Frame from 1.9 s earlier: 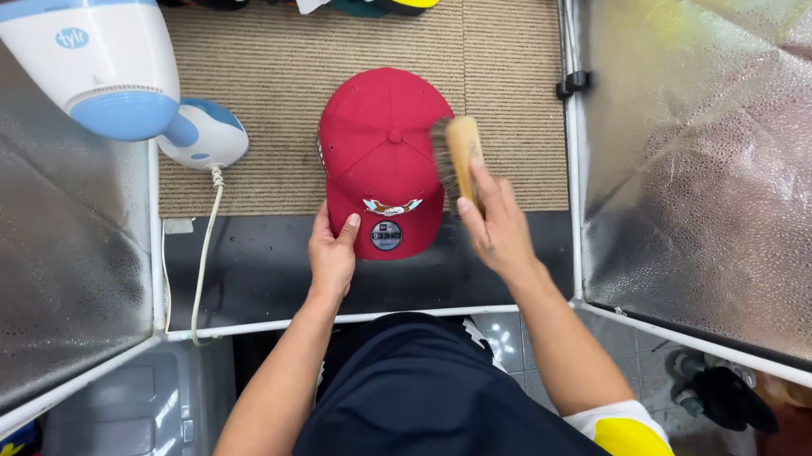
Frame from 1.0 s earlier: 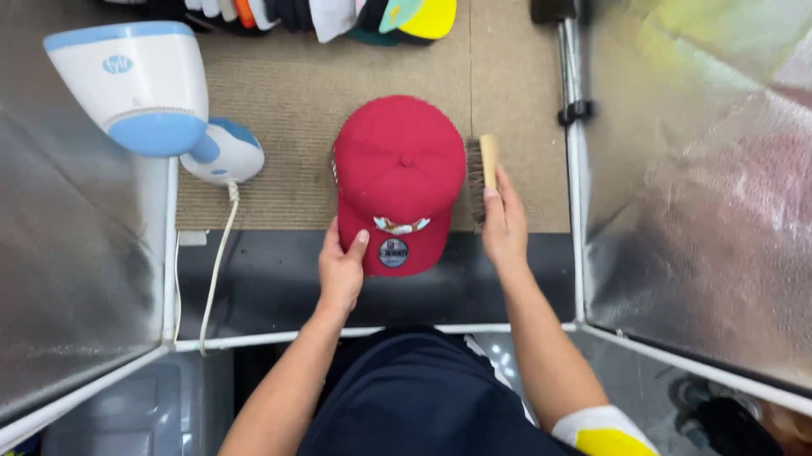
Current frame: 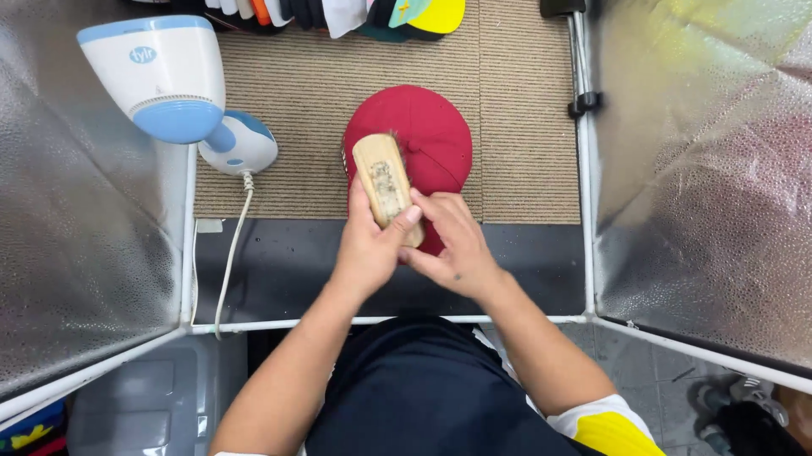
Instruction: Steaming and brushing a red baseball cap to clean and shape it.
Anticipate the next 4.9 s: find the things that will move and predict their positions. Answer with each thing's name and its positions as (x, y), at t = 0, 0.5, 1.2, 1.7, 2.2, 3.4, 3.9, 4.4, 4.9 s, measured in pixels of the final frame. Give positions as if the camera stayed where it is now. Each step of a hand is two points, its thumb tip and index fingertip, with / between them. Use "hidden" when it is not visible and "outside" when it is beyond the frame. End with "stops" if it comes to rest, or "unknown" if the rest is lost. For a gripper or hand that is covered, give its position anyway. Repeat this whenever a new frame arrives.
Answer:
red baseball cap: (419, 158) (394, 162) (396, 174) (412, 178) (400, 169) (408, 165) (413, 168) (405, 163) (408, 170)
wooden bristle brush: (387, 187) (444, 199) (328, 206) (376, 172) (336, 194) (374, 79) (400, 74) (406, 75) (359, 102)
left hand: (425, 208)/(366, 160) (441, 233)/(435, 175) (345, 214)/(309, 182) (376, 199)/(361, 147) (339, 195)/(320, 180) (374, 93)/(365, 67) (402, 103)/(399, 70) (394, 69)/(385, 74) (354, 135)/(345, 110)
right hand: (404, 248)/(417, 198) (443, 124)/(432, 114) (405, 99)/(425, 107) (406, 99)/(427, 109) (407, 100)/(423, 106) (398, 202)/(410, 167) (400, 203)/(413, 168) (398, 206)/(411, 168) (437, 144)/(442, 154)

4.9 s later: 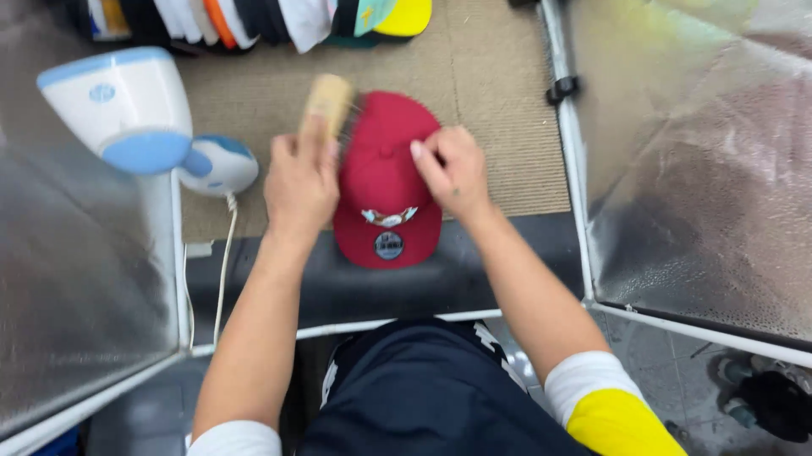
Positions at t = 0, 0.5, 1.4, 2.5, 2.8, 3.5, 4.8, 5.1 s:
wooden bristle brush: (327, 117) (302, 237) (378, 249) (344, 260) (279, 251) (399, 275) (421, 271) (499, 229)
left hand: (327, 150)/(315, 125) (336, 253)/(297, 228) (376, 287)/(380, 248) (341, 284)/(335, 257) (300, 273)/(275, 249) (348, 277)/(334, 260) (383, 247)/(365, 242) (383, 246)/(366, 243)
right hand: (411, 149)/(417, 159) (363, 117)/(359, 94) (364, 120)/(360, 96) (362, 118)/(359, 95) (364, 118)/(362, 94) (403, 296)/(399, 263) (440, 278)/(447, 254) (501, 229)/(512, 225)

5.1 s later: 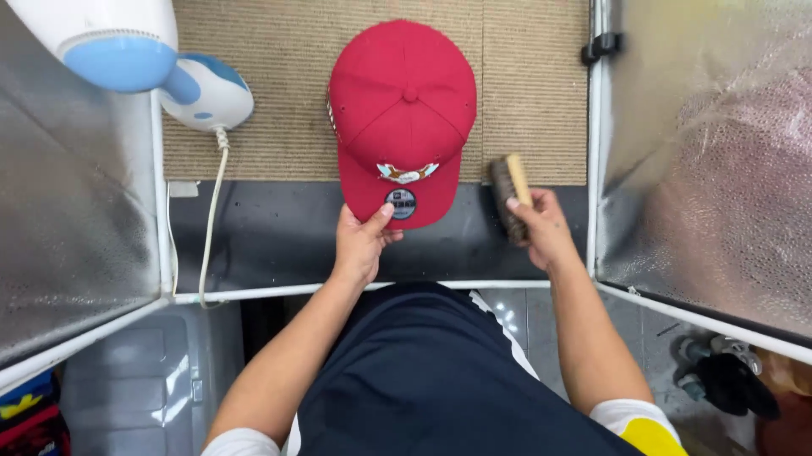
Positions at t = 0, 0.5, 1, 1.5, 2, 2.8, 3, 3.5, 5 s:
wooden bristle brush: (511, 198) (525, 185) (526, 185) (526, 185) (526, 185) (526, 185) (526, 185) (526, 185) (556, 134)
right hand: (513, 198)/(524, 194) (519, 194)/(536, 181) (413, 200)/(438, 189) (412, 194)/(434, 194) (421, 191)/(436, 194) (410, 211)/(438, 192) (409, 202)/(435, 194) (410, 192)/(437, 196) (573, 147)/(542, 130)

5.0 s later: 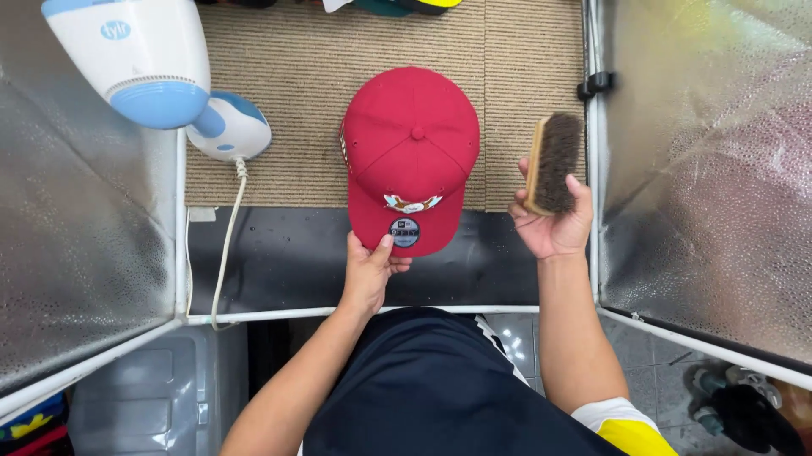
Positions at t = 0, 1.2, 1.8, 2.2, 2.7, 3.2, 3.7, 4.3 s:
red baseball cap: (409, 161) (406, 171) (408, 166) (403, 164) (411, 164) (409, 161) (441, 129) (406, 186)
wooden bristle brush: (553, 165) (448, 51) (446, 86) (445, 104) (490, 170) (485, 141) (413, 117) (466, 126)
left hand: (388, 235)/(374, 229) (384, 238)/(374, 232) (383, 238)/(373, 233) (385, 237)/(375, 233) (387, 234)/(377, 232) (386, 238)/(375, 237) (452, 173)/(407, 110) (456, 140)/(449, 136)
right hand: (569, 176)/(540, 160) (447, 97)/(445, 69) (456, 95)/(448, 92) (458, 144)/(454, 122) (495, 167)/(510, 154) (497, 144)/(500, 133) (402, 189)/(439, 147) (425, 192)/(424, 177)

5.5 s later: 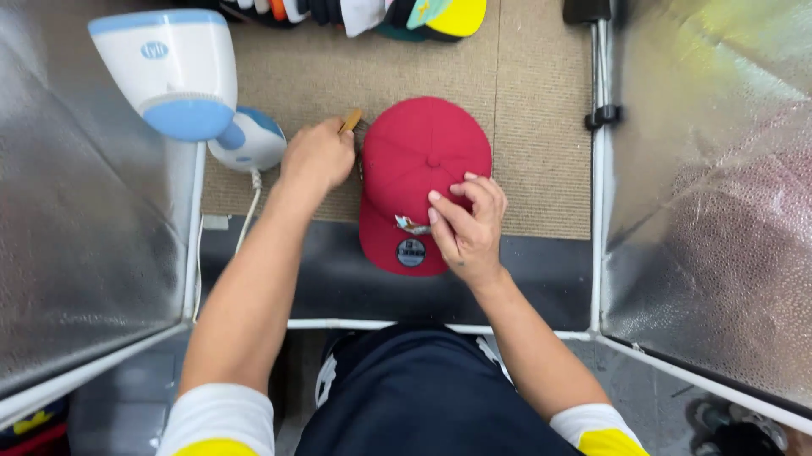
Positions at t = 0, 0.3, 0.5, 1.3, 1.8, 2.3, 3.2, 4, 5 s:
red baseball cap: (421, 181) (424, 183) (425, 192) (417, 188) (426, 191) (433, 193) (425, 194) (422, 190) (426, 168)
wooden bristle brush: (348, 125) (393, 94) (456, 111) (340, 166) (387, 136) (399, 135) (386, 188) (369, 153) (355, 207)
left hand: (354, 131)/(345, 122) (402, 143)/(410, 124) (446, 123)/(450, 119) (343, 190)/(331, 164) (396, 168)/(389, 143) (410, 174)/(407, 149) (396, 217)/(388, 189) (372, 187)/(356, 155) (383, 244)/(379, 235)
right hand: (432, 213)/(431, 199) (430, 215)/(430, 202) (431, 214)/(431, 201) (442, 144)/(456, 147) (456, 140)/(457, 137) (470, 137)/(462, 130) (474, 137)/(469, 125) (476, 138)/(470, 124) (358, 225)/(351, 205)

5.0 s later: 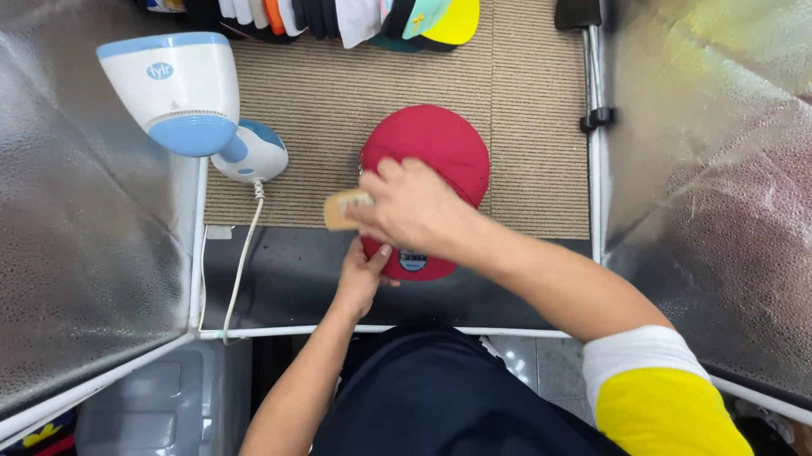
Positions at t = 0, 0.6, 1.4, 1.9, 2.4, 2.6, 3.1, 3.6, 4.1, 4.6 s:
red baseball cap: (426, 171) (426, 177) (418, 185) (422, 181) (421, 186) (422, 197) (423, 191) stops
wooden bristle brush: (358, 210) (396, 196) (476, 189) (384, 267) (496, 217) (494, 211) (538, 242) (544, 248) stops
left hand: (386, 247)/(382, 239) (390, 243)/(386, 241) (382, 240)/(378, 235) (367, 250)/(376, 248) (401, 257)/(384, 247) (403, 259)/(386, 248) (400, 259)/(383, 249) (383, 188)/(355, 180) (388, 181)/(377, 189) (386, 138)/(374, 147)
right hand: (361, 228)/(353, 209) (414, 203)/(413, 176) (485, 209)/(499, 184) (390, 288)/(385, 262) (497, 226)/(513, 212) (491, 216)/(512, 196) (554, 246)/(548, 255) (480, 194)/(489, 182) (479, 182)/(484, 179) (477, 141)/(478, 149)

